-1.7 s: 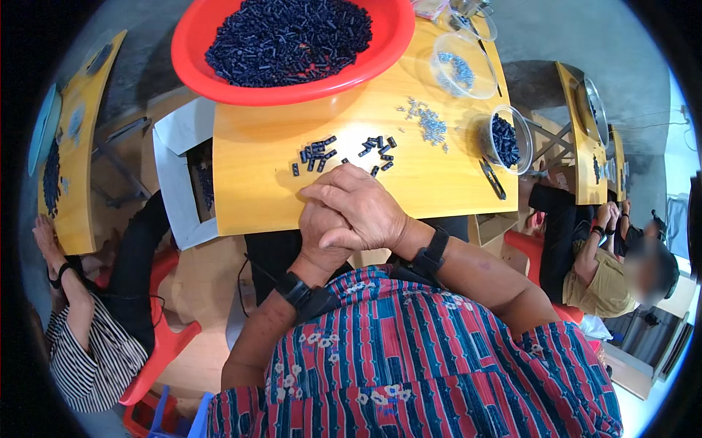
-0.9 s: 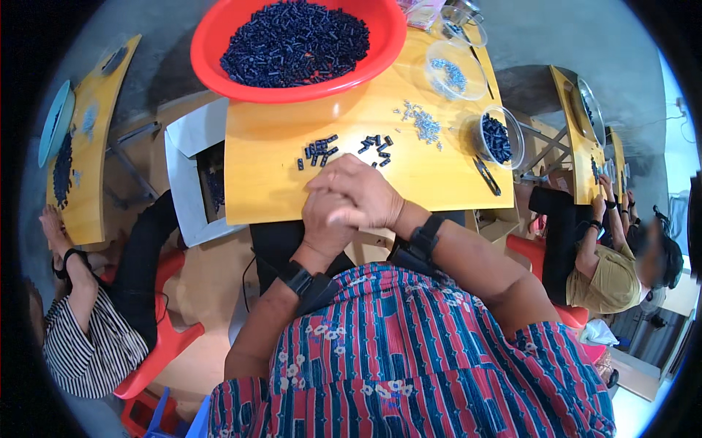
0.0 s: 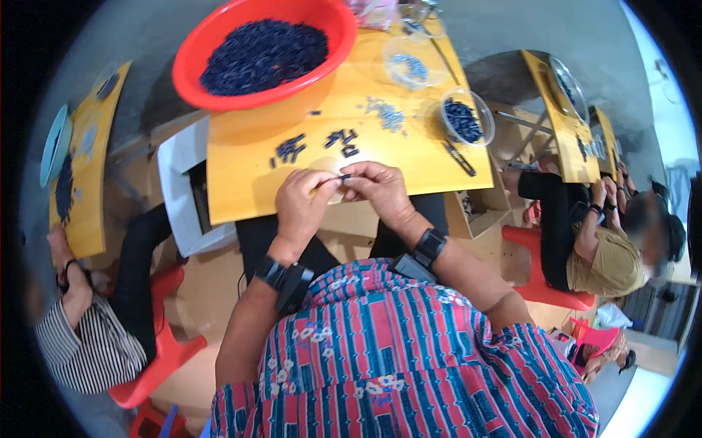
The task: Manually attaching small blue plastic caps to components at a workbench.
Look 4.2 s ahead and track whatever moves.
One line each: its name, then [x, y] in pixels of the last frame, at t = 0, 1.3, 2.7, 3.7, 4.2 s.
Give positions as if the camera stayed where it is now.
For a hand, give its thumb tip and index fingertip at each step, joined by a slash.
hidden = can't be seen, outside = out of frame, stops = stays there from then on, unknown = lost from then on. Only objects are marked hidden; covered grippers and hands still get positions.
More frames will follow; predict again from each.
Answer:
left hand: [335, 182]/[334, 180] [339, 196]/[338, 193] [340, 190]/[340, 181] [336, 191]/[335, 175] [335, 186]/[334, 164]
right hand: [347, 180]/[342, 173] [350, 135]/[344, 131] [347, 139]/[344, 136] [368, 140]/[354, 126] [360, 163]/[346, 139]

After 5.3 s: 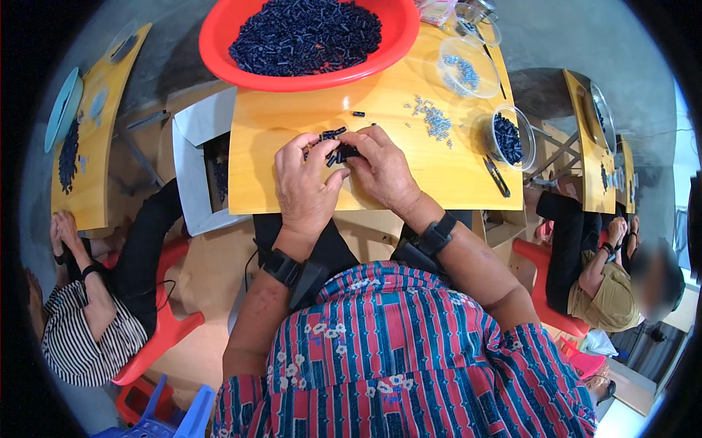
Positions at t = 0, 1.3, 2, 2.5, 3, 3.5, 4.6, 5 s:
small dark blue plastic component: hidden [368, 165] [378, 182] [384, 180] [381, 180] [382, 188] stops
small dark blue plastic component: hidden [364, 131] [364, 131] [364, 131] [364, 131] [365, 134] [383, 153] hidden
left hand: [340, 172]/[333, 144] [336, 171]/[333, 144] [375, 181]/[369, 182] [377, 182]/[379, 184] [379, 189]/[375, 183] [380, 196]/[376, 188] stops
right hand: [355, 160]/[346, 139] [375, 169]/[373, 160] [385, 185]/[386, 176] [391, 184]/[385, 178] [387, 182]/[383, 176] [379, 141]/[371, 129] [388, 151]/[387, 147] [386, 158]/[386, 153]

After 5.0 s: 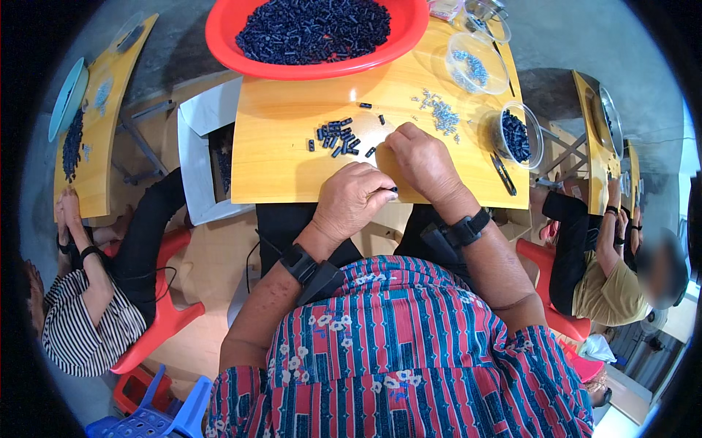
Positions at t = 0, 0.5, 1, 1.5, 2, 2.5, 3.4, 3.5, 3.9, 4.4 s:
small dark blue plastic component: [393, 189] [391, 182] [388, 180] [387, 181] [390, 184] [391, 186] [390, 176] stops
right hand: [396, 154]/[396, 148] [408, 151]/[401, 142] [438, 153]/[429, 147] [478, 139]/[469, 130] [419, 125]/[417, 122] [418, 122]/[417, 124] [407, 171]/[404, 166] [404, 174]/[402, 169] [405, 182]/[404, 173] [401, 177]/[396, 170]

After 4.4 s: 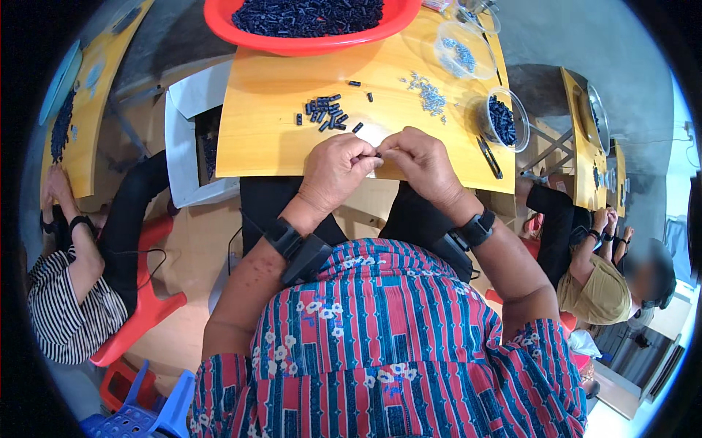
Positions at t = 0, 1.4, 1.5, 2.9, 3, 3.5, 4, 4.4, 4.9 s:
right hand: [387, 157]/[383, 150] [393, 160]/[383, 151] [393, 160]/[383, 151] [403, 138]/[398, 131] [402, 141]/[398, 134] [399, 146]/[390, 140] [390, 149]/[384, 146] stops

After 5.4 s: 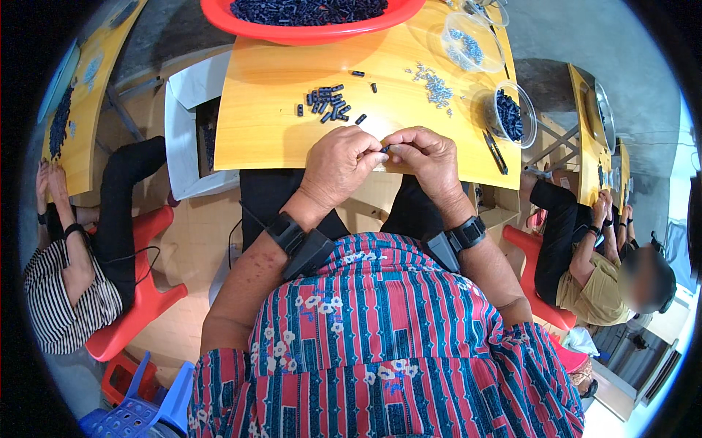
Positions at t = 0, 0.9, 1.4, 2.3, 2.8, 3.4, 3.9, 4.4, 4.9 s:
small dark blue plastic component: [385, 149] [385, 152] [389, 147] [386, 154] [400, 163] hidden hidden hidden hidden
left hand: [380, 156]/[372, 152] [380, 159]/[371, 154] [384, 155]/[375, 151] [381, 158]/[377, 154] [394, 170]/[392, 162] [386, 172]/[384, 170] [392, 180]/[388, 177] [387, 175]/[384, 174] [382, 166]/[377, 165]
right hand: [396, 145]/[389, 141] [392, 154]/[384, 145] [398, 147]/[394, 136] [393, 160]/[391, 151] [417, 153]/[410, 143] [385, 116]/[384, 100] [387, 125]/[381, 107] [376, 124]/[373, 109] [372, 116]/[367, 107]

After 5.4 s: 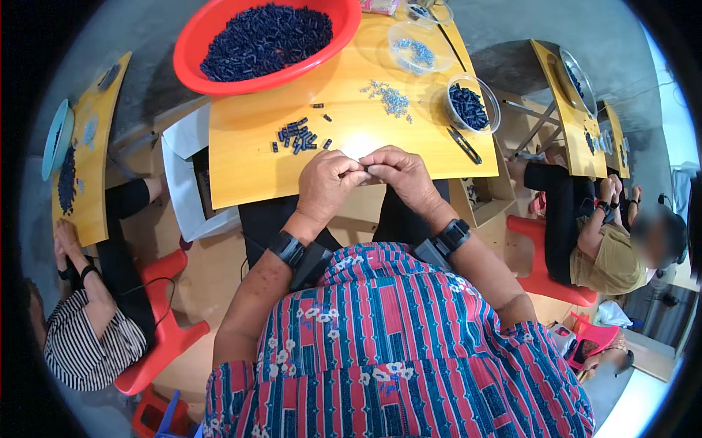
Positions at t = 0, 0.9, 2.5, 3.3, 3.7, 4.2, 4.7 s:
short dark plastic piece: [327, 117] hidden hidden [338, 169] [335, 170] [339, 175] [340, 177]
left hand: [364, 177]/[356, 174] [347, 184]/[344, 182] [337, 171]/[332, 171] [338, 175]/[335, 170] [337, 177]/[332, 171] [336, 184]/[333, 179] [337, 186]/[333, 180]
right hand: [372, 168]/[363, 164] [476, 105]/[478, 93] [343, 171]/[342, 161] [347, 170]/[343, 164] [343, 172]/[340, 165] [416, 132]/[417, 133] [423, 132]/[422, 134]

